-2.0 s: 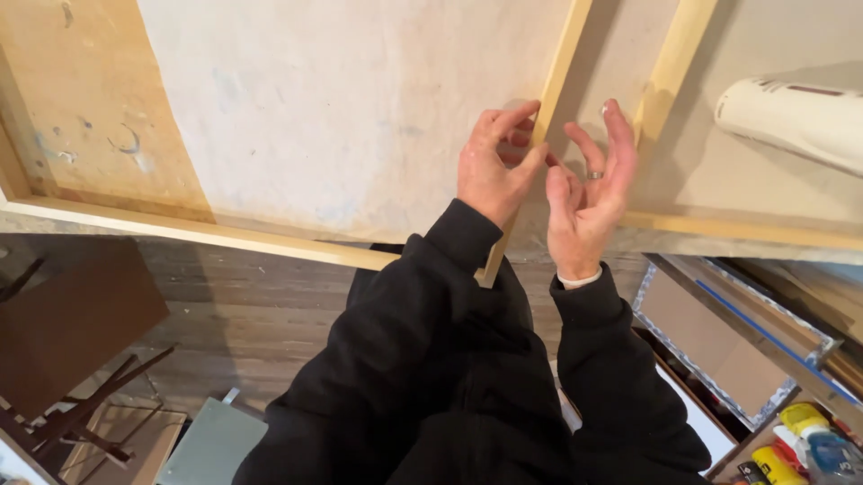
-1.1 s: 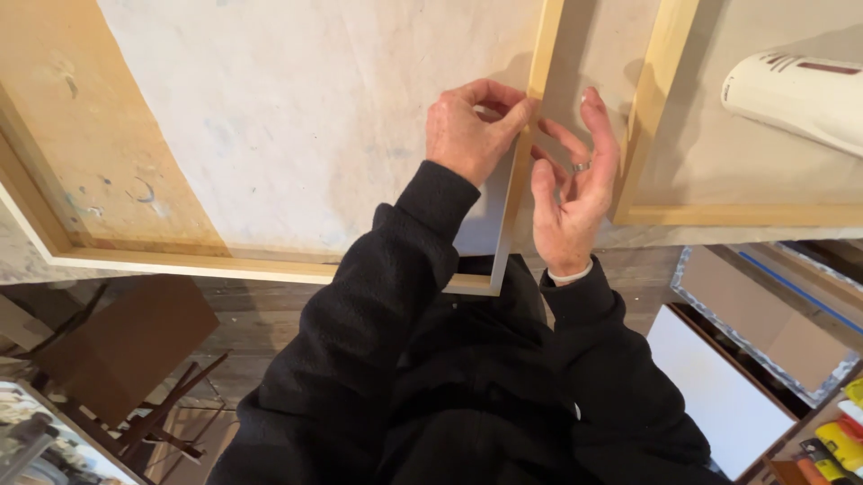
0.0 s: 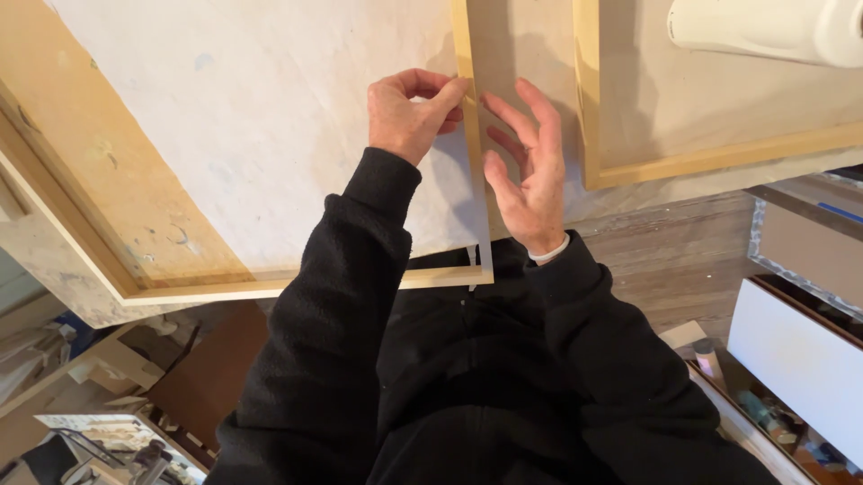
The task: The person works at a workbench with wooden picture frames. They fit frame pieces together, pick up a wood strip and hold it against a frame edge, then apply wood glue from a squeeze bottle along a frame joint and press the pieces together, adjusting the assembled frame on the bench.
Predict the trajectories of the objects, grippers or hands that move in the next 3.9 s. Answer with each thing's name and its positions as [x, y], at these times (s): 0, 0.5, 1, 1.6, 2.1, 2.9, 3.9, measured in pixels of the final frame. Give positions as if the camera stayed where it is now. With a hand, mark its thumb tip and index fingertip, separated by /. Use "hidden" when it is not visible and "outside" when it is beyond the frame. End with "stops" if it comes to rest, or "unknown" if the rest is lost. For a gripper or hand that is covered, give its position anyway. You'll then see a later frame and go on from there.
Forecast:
left hand: [461, 82]/[453, 96] [457, 83]/[450, 94] [459, 83]/[452, 95] [464, 79]/[456, 90] [465, 74]/[455, 85] [466, 76]/[456, 85] [467, 107]/[463, 77]
right hand: [487, 161]/[521, 84] [477, 166]/[508, 88] [529, 179]/[528, 122] [753, 61]/outside [786, 33]/outside [787, 34]/outside [781, 42]/outside

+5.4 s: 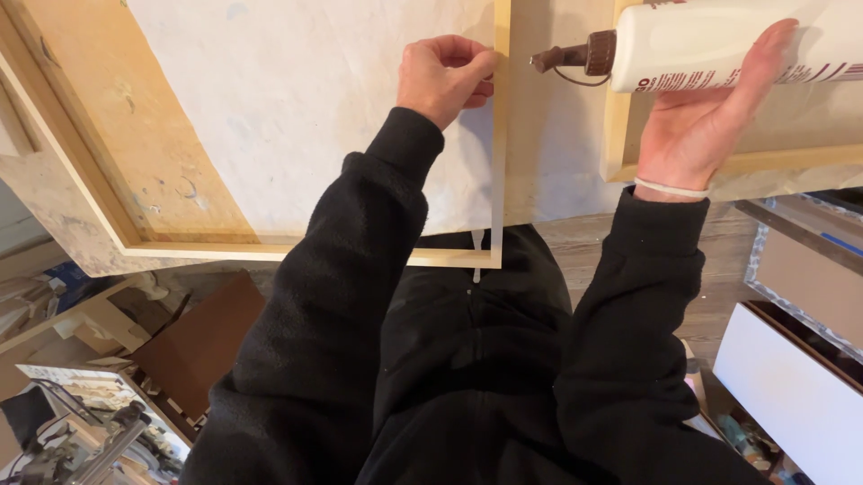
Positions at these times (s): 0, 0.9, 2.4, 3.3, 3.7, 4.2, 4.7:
white glue bottle with brown nozzle: [748, 44] [738, 44] [733, 37] [757, 39] [750, 49] [718, 56] [716, 56]
left hand: [491, 62]/[488, 65] [514, 108]/[495, 64] [504, 95]/[502, 67] [507, 63]/[502, 69] [509, 65]/[506, 69] [517, 66]/[510, 69] [517, 74]/[513, 82]
right hand: [772, 69]/[772, 11] [766, 60]/[760, 4] [763, 37]/outside [785, 46]/outside [763, 51]/[756, 15] [722, 49]/[742, 37] [786, 53]/outside

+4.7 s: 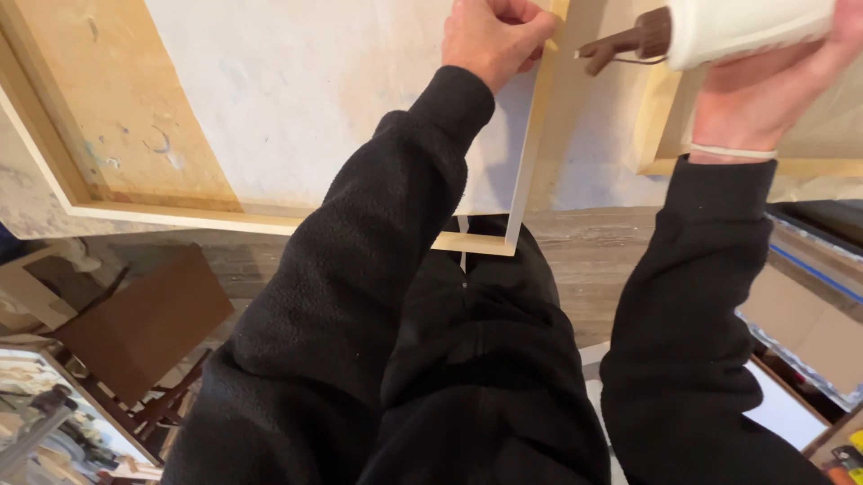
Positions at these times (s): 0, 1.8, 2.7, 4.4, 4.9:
white glue bottle with brown nozzle: [769, 24] [737, 6] [734, 8] outside [851, 20]
left hand: [548, 28]/[541, 38] [555, 29]/[549, 43] [555, 29]/[550, 42] [555, 33]/[543, 47] [567, 33]/[558, 43]
right hand: [848, 24]/outside outside [797, 6]/outside outside unknown

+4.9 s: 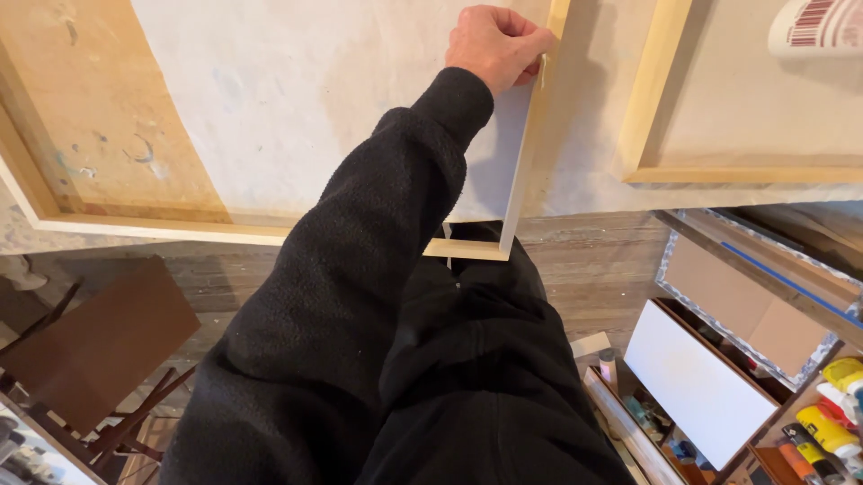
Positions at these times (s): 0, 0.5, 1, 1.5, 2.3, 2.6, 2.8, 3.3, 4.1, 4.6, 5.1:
white glue bottle with brown nozzle: [781, 47] [762, 35] [802, 31] [802, 31] [802, 31] [802, 31] [802, 31] [802, 31] [802, 31] hidden hidden
left hand: [543, 46]/[534, 55] [541, 46]/[532, 57] [533, 47]/[529, 58] [514, 77]/[525, 54] [500, 87]/[531, 41] [500, 89]/[531, 41] [498, 90]/[532, 41] [497, 86]/[535, 37] [491, 105]/[544, 61] [519, 97]/[572, 55] [470, 90]/[529, 18]

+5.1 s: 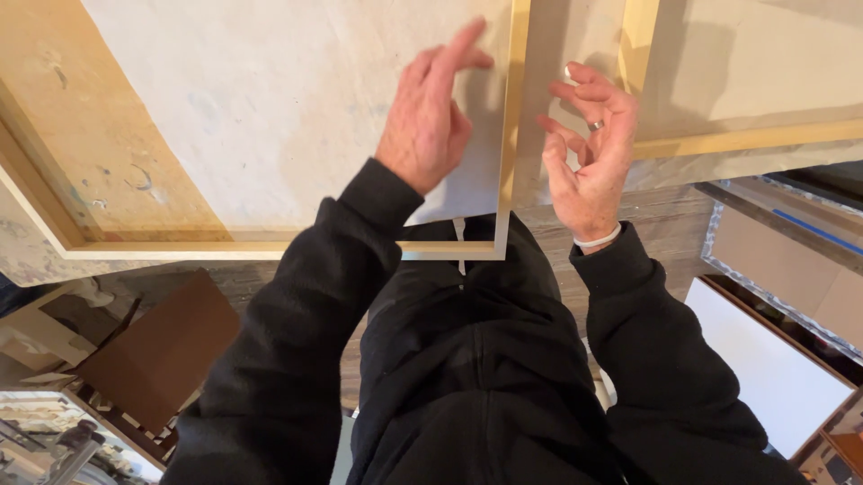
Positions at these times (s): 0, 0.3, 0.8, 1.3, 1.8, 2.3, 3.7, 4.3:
left hand: [444, 104]/[481, 32] [454, 89]/outside [481, 78]/[517, 33] [481, 76]/[522, 23] [469, 104]/[515, 47] [486, 117]/[523, 70] [462, 306]/[464, 275] [429, 300]/[430, 274]
right hand: [551, 143]/[583, 89] [541, 144]/[575, 90] [540, 145]/[570, 92] [540, 145]/[574, 94] [547, 147]/[578, 94] [549, 150]/[579, 98] [571, 230]/[573, 180] [603, 247]/[587, 186]

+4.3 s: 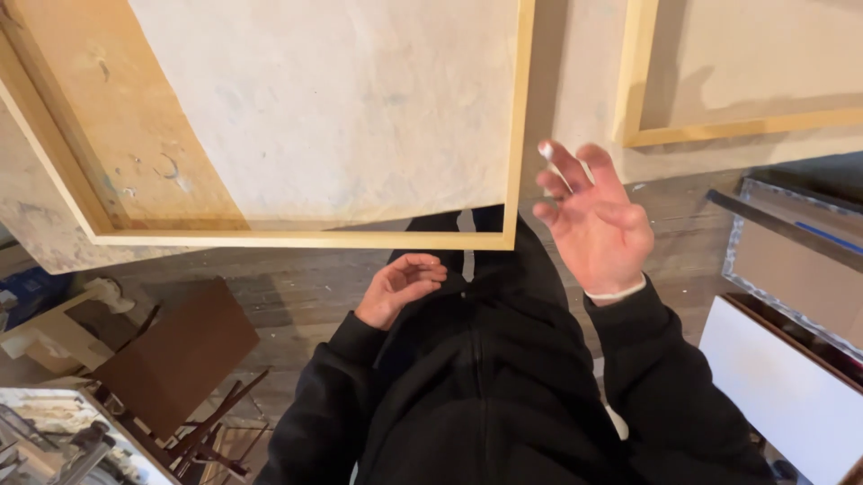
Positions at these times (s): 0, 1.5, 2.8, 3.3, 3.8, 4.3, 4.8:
left hand: [430, 282]/[431, 257] [389, 271]/[382, 263] [386, 273]/[389, 274] [417, 303]/[419, 288] [443, 288]/[445, 256] [461, 237]/[459, 203] [542, 38]/[496, 13]
right hand: [600, 207]/[583, 147] [637, 234]/[621, 188] [573, 106]/[579, 30] [524, 100]/[545, 33] [519, 89]/[538, 29] [558, 86]/[582, 36] [585, 128]/[606, 75]

